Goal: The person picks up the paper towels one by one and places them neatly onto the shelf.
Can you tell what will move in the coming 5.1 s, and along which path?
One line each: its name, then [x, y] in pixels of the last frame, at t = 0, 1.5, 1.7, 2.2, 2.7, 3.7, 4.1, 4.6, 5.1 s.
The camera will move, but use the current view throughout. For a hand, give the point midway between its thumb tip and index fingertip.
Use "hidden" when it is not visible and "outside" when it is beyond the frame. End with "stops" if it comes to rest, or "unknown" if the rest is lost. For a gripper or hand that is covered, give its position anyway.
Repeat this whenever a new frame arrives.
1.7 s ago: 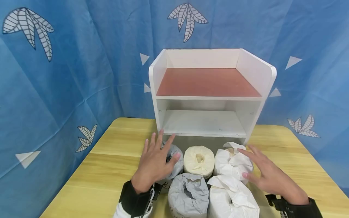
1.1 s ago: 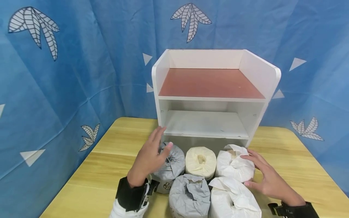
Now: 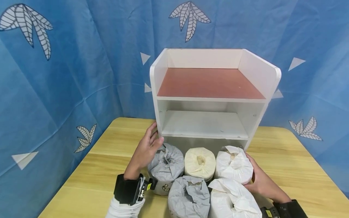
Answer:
white wrapped paper roll: [234, 167] [235, 167] [236, 167] [241, 166] [243, 166] [246, 161] [245, 159] [242, 154] [240, 146]
right hand: [237, 167] [238, 166] [239, 166] [243, 165] [246, 163] [251, 159] [250, 156] [247, 149] [245, 141]

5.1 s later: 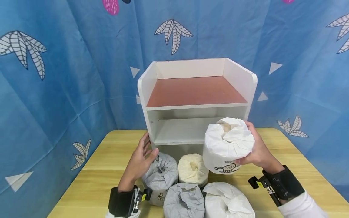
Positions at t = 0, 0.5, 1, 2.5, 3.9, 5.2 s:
white wrapped paper roll: [227, 146] [225, 139] [223, 134] [214, 131] [211, 127] [211, 125]
right hand: [233, 142] [230, 134] [226, 130] [216, 124] [215, 117] [208, 121]

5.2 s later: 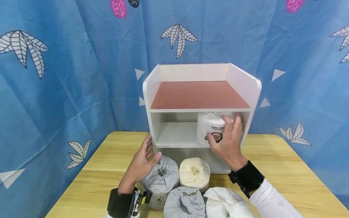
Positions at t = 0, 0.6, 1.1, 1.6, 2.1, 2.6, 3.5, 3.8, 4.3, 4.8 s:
white wrapped paper roll: [215, 129] [219, 129] [222, 128] stops
right hand: [213, 125] [215, 122] [217, 120] [218, 122] [224, 130] [232, 145] [240, 178] [248, 155] [234, 143] [232, 145]

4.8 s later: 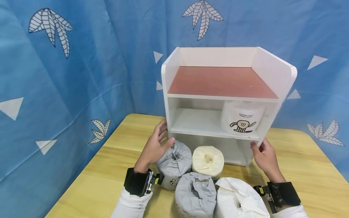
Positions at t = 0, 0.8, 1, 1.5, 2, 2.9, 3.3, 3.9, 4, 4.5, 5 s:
gray wrapped paper roll: [174, 163] [174, 163] [174, 163] [176, 164] [175, 164] [171, 163] [169, 162] [167, 158] [167, 158] [165, 153] [171, 154]
left hand: [166, 129] [160, 153] [164, 158] [169, 162] [167, 162] [162, 160] [160, 160] [158, 157] [158, 156] [156, 153] [162, 154]

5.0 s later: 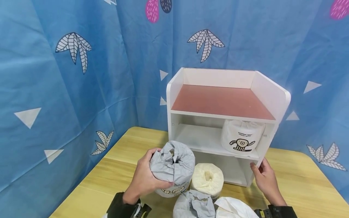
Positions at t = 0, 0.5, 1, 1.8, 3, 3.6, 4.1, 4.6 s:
gray wrapped paper roll: [172, 168] [178, 161] [188, 154] [200, 145] [203, 136] [204, 134] stops
left hand: [164, 167] [169, 159] [178, 150] [191, 138] [196, 126] [199, 121] stops

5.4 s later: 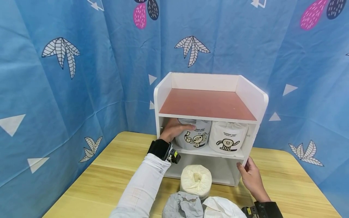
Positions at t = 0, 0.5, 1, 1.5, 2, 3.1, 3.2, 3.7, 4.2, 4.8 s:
left hand: [190, 123] [189, 122] [188, 120] [185, 121] [180, 124] [154, 138] [156, 138] [162, 140] stops
right hand: [237, 157] [237, 157] [236, 157] [236, 157] [236, 157] [236, 157] [235, 157] [236, 159] [241, 171] [233, 206]

